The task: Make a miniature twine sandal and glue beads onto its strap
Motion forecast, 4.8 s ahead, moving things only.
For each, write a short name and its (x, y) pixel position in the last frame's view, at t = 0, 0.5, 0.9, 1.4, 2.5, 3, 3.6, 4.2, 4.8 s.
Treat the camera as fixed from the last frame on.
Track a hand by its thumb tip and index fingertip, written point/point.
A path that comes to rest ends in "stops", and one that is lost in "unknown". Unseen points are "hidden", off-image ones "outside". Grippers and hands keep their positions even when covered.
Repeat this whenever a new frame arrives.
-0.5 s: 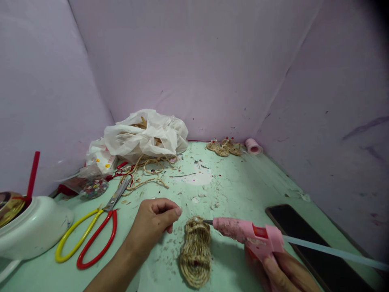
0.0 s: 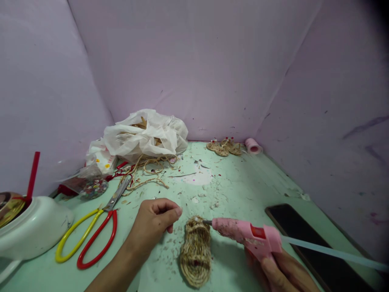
pink hot glue gun: hidden (260, 221) (226, 199) hidden (224, 200) (289, 190) (267, 193) (242, 197) (229, 203)
small white bead: (180, 210) (185, 213) (200, 217) hidden (197, 219) hidden hidden hidden hidden
small white bead: hidden hidden hidden hidden hidden hidden (194, 175) (207, 214) (206, 220)
left hand: (183, 209)/(180, 217) (188, 213)/(186, 219) (199, 218)/(200, 223) (195, 220)/(196, 225) (186, 218)/(188, 220) (192, 192)/(197, 196) (197, 179)/(195, 180) (212, 216)/(208, 218) (209, 221)/(206, 230)

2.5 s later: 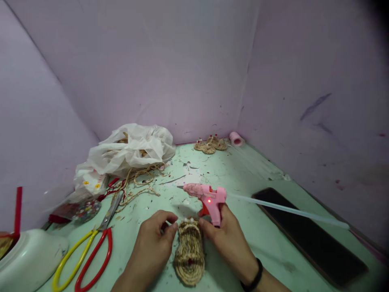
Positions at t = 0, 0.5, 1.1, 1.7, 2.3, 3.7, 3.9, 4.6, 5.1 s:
pink hot glue gun: (208, 196) (256, 176) (239, 182) (217, 191) (209, 199) (212, 211) (217, 215) (224, 182) (241, 212)
small white bead: hidden hidden (179, 179) (187, 213) (190, 219) hidden hidden hidden hidden
left hand: (175, 222)/(178, 223) (179, 195)/(185, 198) (181, 182)/(181, 184) (190, 215)/(189, 217) (191, 220)/(191, 229) (190, 224)/(191, 237) (192, 227)/(193, 242) (173, 206)/(171, 219) (180, 210)/(178, 214)
right hand: (203, 217)/(203, 208) (234, 189)/(238, 185) (222, 199)/(224, 192) (198, 219)/(205, 208) (192, 219)/(192, 217) (194, 221)/(195, 238) (196, 224)/(196, 240) (226, 205)/(221, 196) (243, 233)/(237, 229)

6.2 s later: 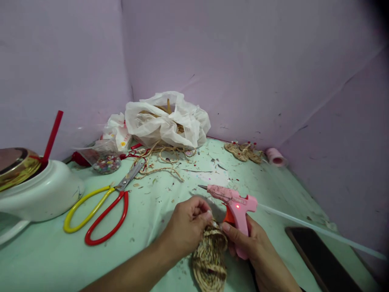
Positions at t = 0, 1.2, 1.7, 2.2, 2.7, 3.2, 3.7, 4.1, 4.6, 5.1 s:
pink hot glue gun: (236, 202) (299, 261) (293, 266) (285, 265) (307, 265) (312, 266) (312, 266) (326, 245) (216, 174) (199, 181)
left hand: (211, 216)/(210, 217) (222, 219)/(220, 216) (220, 222)/(220, 220) (223, 226)/(224, 224) (231, 231)/(240, 230) (232, 228)/(241, 229) (230, 221)/(231, 220) (248, 237)/(243, 238) (234, 237)/(229, 217) (207, 217)/(207, 221)
right hand: (220, 220)/(227, 226) (315, 289)/outside outside outside (325, 291)/outside (332, 291)/outside outside (349, 266)/(295, 255) (260, 228)/(237, 216) (235, 216)/(234, 226)

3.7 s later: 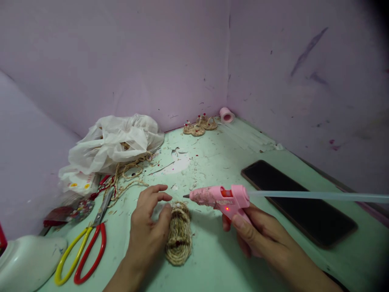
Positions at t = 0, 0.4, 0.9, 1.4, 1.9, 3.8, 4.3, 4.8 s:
pink hot glue gun: (225, 200) (215, 182) (114, 181) (138, 186) (139, 186) hidden (220, 180) (176, 203)
small white bead: hidden hidden hidden hidden hidden hidden (152, 207) (153, 232)
left hand: (169, 202)/(172, 200) (167, 210)/(169, 212) (130, 222)/(141, 206) (147, 211)/(155, 212) (149, 210)/(157, 211) (156, 216)/(160, 214) (151, 206)/(156, 212) (149, 227)/(156, 245)
right hand: (230, 213)/(225, 229) (218, 191)/(206, 202) (138, 206)/(145, 201) (173, 196)/(182, 202) (169, 206)/(181, 205) unknown

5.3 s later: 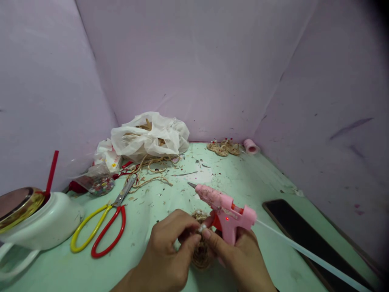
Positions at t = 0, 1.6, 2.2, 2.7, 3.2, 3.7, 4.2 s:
pink hot glue gun: (227, 211) hidden hidden hidden (295, 224) (229, 197) (232, 203)
small white bead: (202, 228) (183, 206) (182, 206) hidden hidden hidden hidden
small white bead: hidden hidden hidden (199, 196) (200, 203) (201, 215) hidden
left hand: (196, 234)/(201, 233) (182, 208)/(184, 208) (182, 207)/(184, 207) (194, 192)/(197, 192) (206, 192)/(207, 195) (198, 214)/(205, 222) (198, 231)/(213, 230)

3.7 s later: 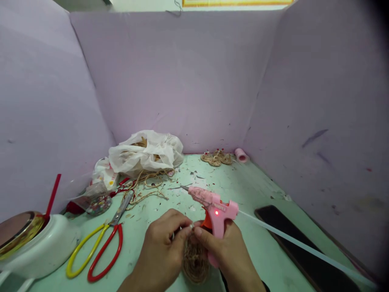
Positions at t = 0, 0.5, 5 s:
left hand: (189, 226)/(196, 233) (189, 242)/(202, 239) (190, 228)/(193, 231)
right hand: (192, 224)/(197, 226) (194, 232)/(200, 234) unknown

